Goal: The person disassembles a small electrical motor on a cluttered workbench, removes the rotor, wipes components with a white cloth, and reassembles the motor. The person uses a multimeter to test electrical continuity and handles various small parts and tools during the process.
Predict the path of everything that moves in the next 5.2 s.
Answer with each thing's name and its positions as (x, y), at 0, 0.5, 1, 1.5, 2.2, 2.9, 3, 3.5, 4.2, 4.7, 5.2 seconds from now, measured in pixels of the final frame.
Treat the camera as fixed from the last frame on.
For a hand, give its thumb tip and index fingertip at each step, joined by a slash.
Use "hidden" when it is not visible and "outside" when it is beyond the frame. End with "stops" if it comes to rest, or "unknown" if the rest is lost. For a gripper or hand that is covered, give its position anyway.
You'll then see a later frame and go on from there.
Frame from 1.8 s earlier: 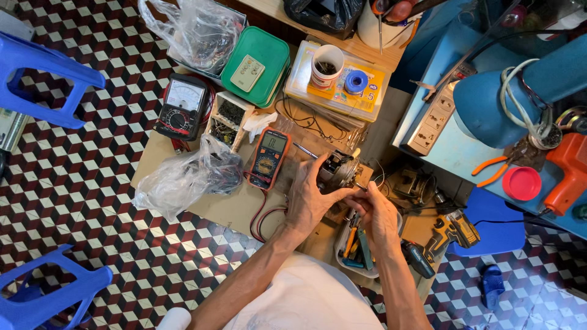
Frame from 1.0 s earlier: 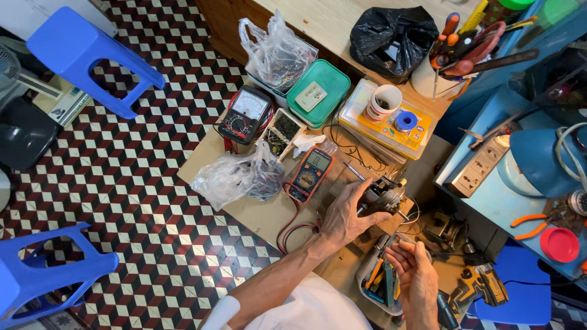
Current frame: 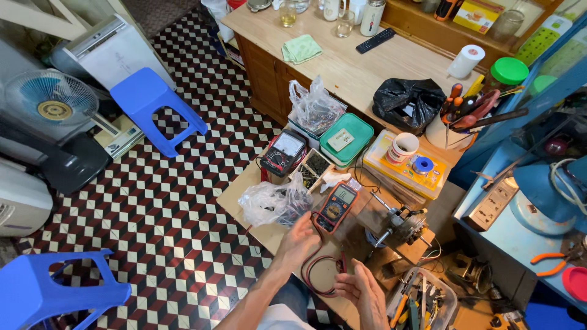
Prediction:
clear plastic bag of parts with black Super Fan label: (315, 106) (317, 104) (324, 105) (379, 86) (374, 48) stops
plain thin metal rod: hidden hidden hidden (328, 114) (328, 114) (328, 114) (328, 114) (328, 114) (328, 114) (327, 112) (307, 98)
metal shaft with collar: hidden hidden hidden (322, 109) (322, 109) (324, 112) (324, 111) (320, 102) (318, 80) (319, 72) (319, 72)
left hand: (317, 237)/(308, 213) (320, 115)/(283, 96) (325, 115)/(328, 119) (345, 118)/(349, 104) (323, 128)/(321, 129) (324, 127)/(324, 132) (324, 126)/(324, 132) (322, 125)/(321, 131) (326, 128)/(321, 130) (322, 131)/(321, 136) (295, 113)/(293, 119)
right hand: (361, 267)/(353, 262) (332, 241)/(328, 240) (314, 137)/(352, 111) (399, 95)/(416, 95) (380, 98)/(397, 95) (352, 144)/(349, 147) (350, 144)/(348, 147) (346, 143)/(344, 148) (345, 148)/(342, 152) (340, 153)/(337, 157) (335, 148)/(333, 152)

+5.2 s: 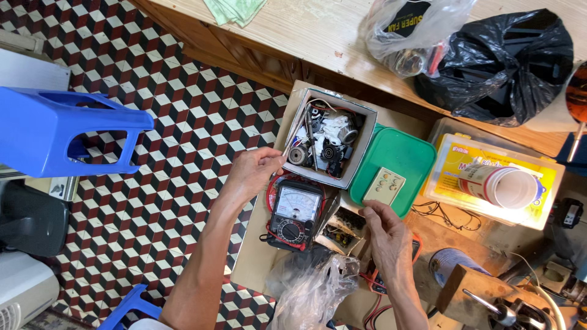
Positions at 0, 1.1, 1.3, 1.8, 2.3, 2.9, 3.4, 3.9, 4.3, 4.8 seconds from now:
plain thin metal rod: (294, 136) (280, 143) (282, 139) (313, 135) (325, 127) (323, 125) stops
metal shaft with collar: (311, 139) (312, 132) (322, 147) (355, 172) (355, 181) (358, 190) (337, 173) (335, 166) (335, 163) (331, 159)
round silver metal rotor: (348, 136) (348, 136) (348, 136) (348, 136) (348, 136) (344, 136) (317, 140) (307, 140) (303, 149) (299, 157)
left hand: (283, 160)/(282, 159) (269, 176)/(273, 173) (270, 178)/(273, 175) (306, 158)/(301, 160) (322, 150)/(319, 137) (343, 147)/(340, 129) (311, 142)/(305, 129) (303, 144)/(300, 131) (293, 149)/(299, 140) (287, 160)/(299, 143)
right hand: (368, 209)/(364, 203) (313, 146)/(319, 143) (321, 148)/(326, 155) (357, 180)/(354, 193) (351, 187)/(351, 205) (352, 195)/(347, 208) (331, 186)/(336, 172) (330, 181)/(332, 165) (329, 180)/(333, 163) (332, 180)/(335, 159)

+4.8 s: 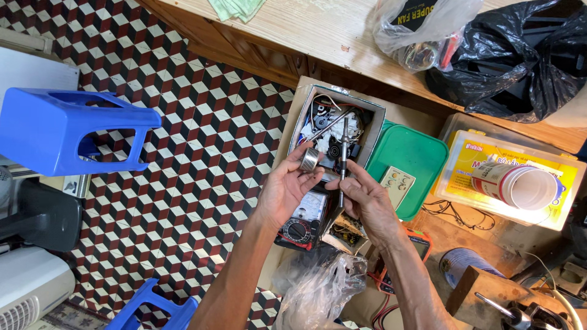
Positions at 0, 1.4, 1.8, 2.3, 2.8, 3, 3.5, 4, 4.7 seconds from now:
small electric motor with shaft: (534, 320) (534, 320) (534, 320) (534, 320) (534, 320) (534, 320) (534, 320) (534, 320) (504, 321)
metal shaft with collar: (344, 163) (352, 172) (366, 168) (367, 164) (364, 160) (338, 162) (372, 164) stops
round silver metal rotor: (310, 160) (312, 159) (335, 137) (339, 134) (341, 133) (322, 135) hidden hidden hidden
left hand: (298, 162)/(310, 144) (316, 156)/(314, 153) (347, 143)/(332, 126) (346, 142)/(338, 123) (345, 143)/(336, 122) (327, 139)/(319, 126) (369, 186)/(368, 167) (441, 284)/(433, 270) (443, 269)/(436, 258)
right hand: (344, 183)/(348, 160) (355, 182)/(357, 166) (366, 192)/(369, 163) (361, 195)/(368, 162) (359, 196)/(362, 164) (340, 179)/(347, 155) (373, 283)/(376, 252) outside (528, 325)/(509, 301)

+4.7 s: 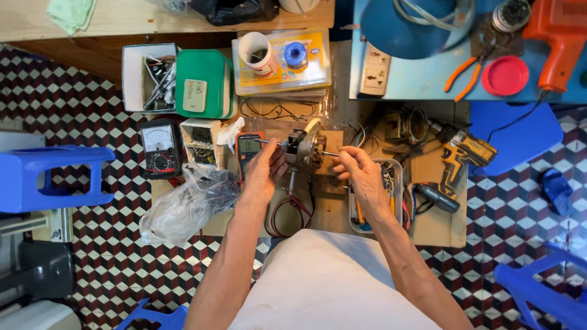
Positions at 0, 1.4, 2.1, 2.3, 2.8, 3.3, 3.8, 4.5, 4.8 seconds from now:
small electric motor with shaft: (305, 149) (315, 146) (313, 144) stops
left hand: (272, 142)/(277, 142) (272, 139)/(276, 143) (270, 138)/(271, 143) (271, 138)/(269, 143) (271, 138)/(272, 142) (274, 140)/(272, 144) (276, 140)/(275, 144) (281, 140)/(283, 143) (293, 141)/(298, 147)

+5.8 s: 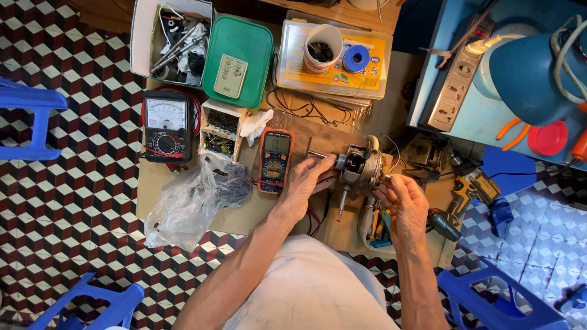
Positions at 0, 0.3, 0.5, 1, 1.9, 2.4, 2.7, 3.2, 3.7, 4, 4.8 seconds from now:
left hand: (330, 161)/(331, 162) (329, 161)/(332, 162) (329, 162)/(332, 162) (331, 161)/(332, 162) (333, 159)/(333, 159) (331, 157)/(330, 158) (332, 157)/(330, 156) (332, 157)/(331, 156) (331, 156)/(332, 159) (324, 161)/(327, 159) (318, 188)/(318, 160)
right hand: (398, 179)/(389, 176) (398, 181)/(389, 178) (397, 180)/(388, 178) (399, 180)/(390, 178) (402, 180)/(393, 177) (404, 179)/(394, 178) (404, 178)/(394, 178) (404, 177)/(394, 179) (408, 180)/(393, 177) (412, 190)/(396, 183) (413, 194)/(397, 186)

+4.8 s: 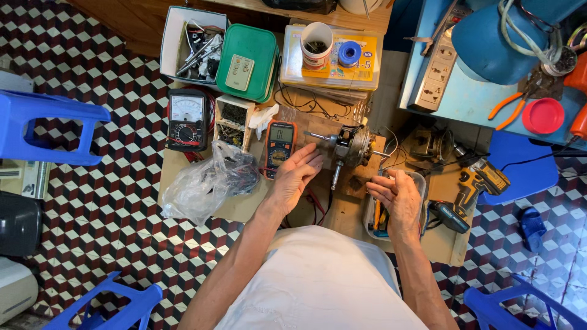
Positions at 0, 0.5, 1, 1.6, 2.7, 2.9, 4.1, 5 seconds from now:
small white cloth: (262, 118) (262, 118) (262, 118) (251, 114) (344, 222) (349, 238) (343, 263) (311, 239)
left hand: (312, 169)/(314, 146) (301, 176)/(300, 152) (279, 191)/(279, 174) (258, 128)/(255, 120) (251, 192)/(284, 170) (252, 199)/(289, 167) (338, 265)/(346, 246) (308, 245)/(317, 237)
right hand: (402, 174)/(390, 171) (414, 185)/(400, 182) (442, 207)/(433, 205) (432, 185)/(426, 180) (361, 219)/(357, 201) (365, 238)/(366, 218) (364, 279)/(328, 247) (313, 251)/(316, 242)

